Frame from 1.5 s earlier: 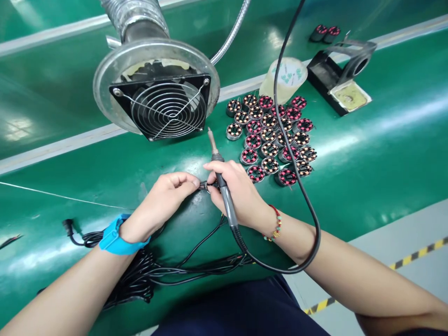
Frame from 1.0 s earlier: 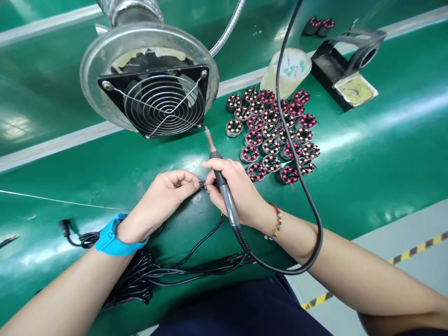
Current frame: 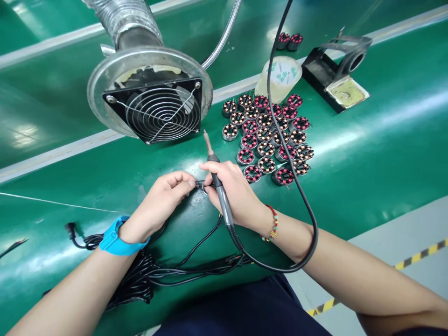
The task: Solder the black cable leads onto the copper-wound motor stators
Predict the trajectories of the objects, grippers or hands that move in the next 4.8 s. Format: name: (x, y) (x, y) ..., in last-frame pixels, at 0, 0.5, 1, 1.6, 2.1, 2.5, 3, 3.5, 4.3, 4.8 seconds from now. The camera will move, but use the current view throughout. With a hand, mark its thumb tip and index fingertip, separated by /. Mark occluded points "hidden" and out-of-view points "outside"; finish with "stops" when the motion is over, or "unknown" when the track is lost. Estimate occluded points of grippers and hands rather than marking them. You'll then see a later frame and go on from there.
copper-wound stator: (206, 187) (206, 188) (206, 188) (204, 187) (205, 187) (207, 187) (206, 186) (206, 189) (219, 179) (179, 166)
black coiled cable: (94, 242) (95, 241) (96, 241) (96, 242) (96, 243) (97, 242) (91, 244) (91, 243) (125, 241) (61, 192)
left hand: (197, 182)/(195, 188) (201, 186)/(197, 189) (202, 184)/(197, 192) (196, 185)/(199, 191) (203, 186)/(200, 191) (204, 184)/(201, 190) (194, 187)/(192, 194) (203, 191)/(202, 201) (116, 231)/(126, 222) (51, 205)/(69, 193)

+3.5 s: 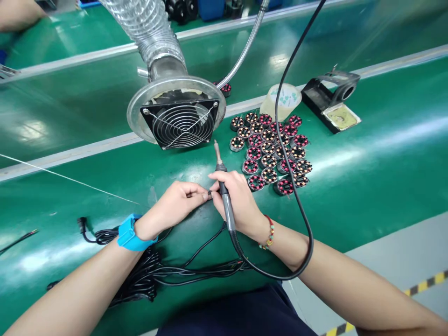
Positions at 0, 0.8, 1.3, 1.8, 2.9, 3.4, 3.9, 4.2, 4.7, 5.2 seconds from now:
soldering iron: (225, 196) (232, 201) hidden hidden (253, 203) (265, 192) (271, 194) (281, 186) (286, 172) (296, 173)
copper-wound stator: (213, 194) (225, 185) (191, 170) stops
black coiled cable: (107, 235) (137, 236) (89, 185) stops
black coiled cable: hidden hidden hidden hidden (112, 262) (102, 243) (111, 238) (95, 244) stops
pink-wound stator: (111, 109) (111, 109) (111, 109) (111, 109) (111, 109) (111, 109) (111, 109) (111, 109) (175, 141) (222, 166)
thin silver solder wire: (70, 179) (70, 179) (70, 179) (5, 166) hidden outside outside outside (65, 137) outside
left hand: (211, 195)/(209, 204) (129, 226)/(138, 219) (75, 197)/(89, 188) (200, 173)/(211, 182) (97, 274)/(117, 246) (80, 266)/(84, 261) (167, 215)/(171, 207) (119, 167)/(129, 177) (125, 107)/(112, 105) (79, 133)/(93, 135)
right hand: (217, 190)/(206, 178) (222, 191)/(215, 174) unknown

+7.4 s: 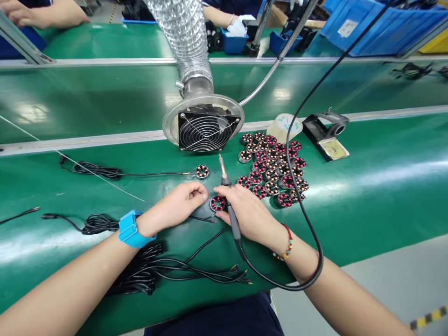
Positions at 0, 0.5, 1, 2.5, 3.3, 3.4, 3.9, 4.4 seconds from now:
soldering iron: (231, 210) (232, 213) (234, 209) (243, 209) (253, 206) (254, 205) (253, 207) (242, 209)
black coiled cable: (102, 224) (102, 224) (102, 224) (115, 217) (126, 212) (126, 212) (128, 211) (114, 213)
pink-wound stator: (218, 203) (219, 203) (221, 199) (225, 196) stops
thin silver solder wire: (77, 163) (124, 149) (112, 162) (123, 158) (116, 165) stops
left hand: (208, 196)/(206, 201) (209, 195)/(205, 203) (211, 203)/(208, 205) (208, 209)/(202, 212) (216, 196)/(211, 206) (216, 195)/(209, 209) (222, 205)/(211, 218) (206, 202)/(205, 207)
right hand: (218, 211)/(213, 191) (221, 209)/(213, 193) (221, 205)/(218, 188) (231, 203)/(224, 186) (227, 204)/(233, 182) (226, 204)/(234, 181) (226, 206)/(235, 184) (226, 203)/(223, 183)

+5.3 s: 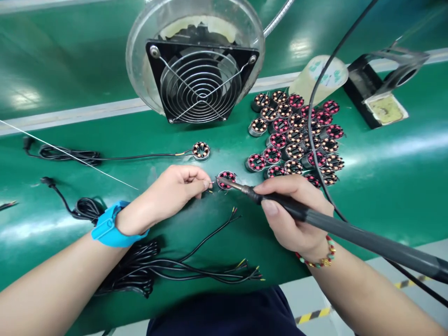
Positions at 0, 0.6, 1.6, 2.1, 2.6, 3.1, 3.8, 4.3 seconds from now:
soldering iron: (315, 218) (305, 219) (242, 197) (242, 201) (247, 202) (245, 199) (305, 216) (315, 222)
black coiled cable: (91, 210) (92, 209) (83, 214) (80, 214) (81, 215) (86, 213) (93, 212) (99, 209)
pink-wound stator: (225, 180) (225, 180) (222, 182) (225, 186) (229, 189) (227, 185) (231, 185) (231, 185)
thin silver solder wire: (70, 155) (70, 155) (70, 155) (70, 155) (50, 138) (71, 141) (91, 150) (110, 159)
left hand: (210, 182)/(209, 190) (211, 182)/(209, 190) (209, 182)/(207, 190) (209, 182)/(205, 187) (211, 192)/(211, 198) (206, 189)/(207, 194) (209, 186)/(209, 193) (209, 186)/(208, 192)
right hand: (260, 197)/(254, 194) (256, 201)/(250, 202) (224, 182)/(214, 167) (223, 190)/(214, 175) (226, 191)/(219, 173) (229, 189)/(216, 175) (257, 191)/(251, 180) (261, 199)/(254, 207)

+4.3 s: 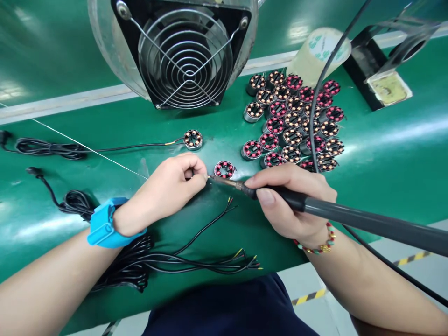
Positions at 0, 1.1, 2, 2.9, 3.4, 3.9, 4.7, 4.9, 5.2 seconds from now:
soldering iron: (315, 206) (274, 198) (235, 190) (250, 186) (236, 191) (260, 193) (309, 207) stops
black coiled cable: (79, 203) (78, 204) (68, 206) (69, 209) (72, 207) (73, 207) (81, 204) stops
thin silver solder wire: (84, 147) (82, 145) (42, 144) (52, 132) (65, 138) (67, 141) (87, 150) stops
right hand: (255, 186)/(248, 194) (233, 175)/(225, 145) (218, 177)/(201, 162) (229, 178)/(215, 157) (219, 176)/(204, 163) (232, 170)/(220, 147) (256, 189)/(250, 193) (257, 189)/(250, 191) (259, 185)/(249, 186)

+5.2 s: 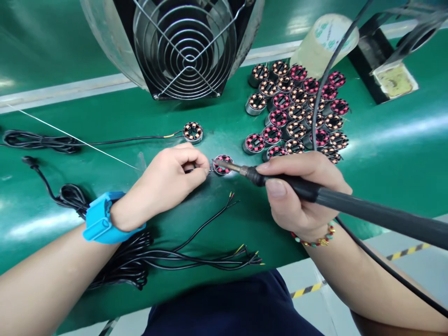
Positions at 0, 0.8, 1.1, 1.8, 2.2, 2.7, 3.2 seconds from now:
soldering iron: (323, 196) (234, 183) (231, 179) (235, 179) (234, 178) (241, 176) (239, 181)
black coiled cable: (74, 199) (57, 201) (51, 200) (62, 197) (63, 197) stops
pink-wound stator: (223, 165) (218, 165) (219, 165) (218, 172) (216, 175) (219, 177) (220, 174)
thin silver solder wire: (78, 140) (18, 124) (35, 139) stops
left hand: (205, 169)/(206, 177) (200, 172)/(203, 167) (200, 163)/(195, 177) (209, 166)/(203, 178) (210, 168)/(205, 177) (214, 169)/(210, 176) (210, 171)/(200, 180)
right hand: (265, 177)/(255, 178) (222, 169)/(205, 157) (219, 174)/(207, 150) (222, 172)/(208, 152) (221, 171)/(209, 150) (226, 171)/(216, 147) (224, 178)/(212, 152)

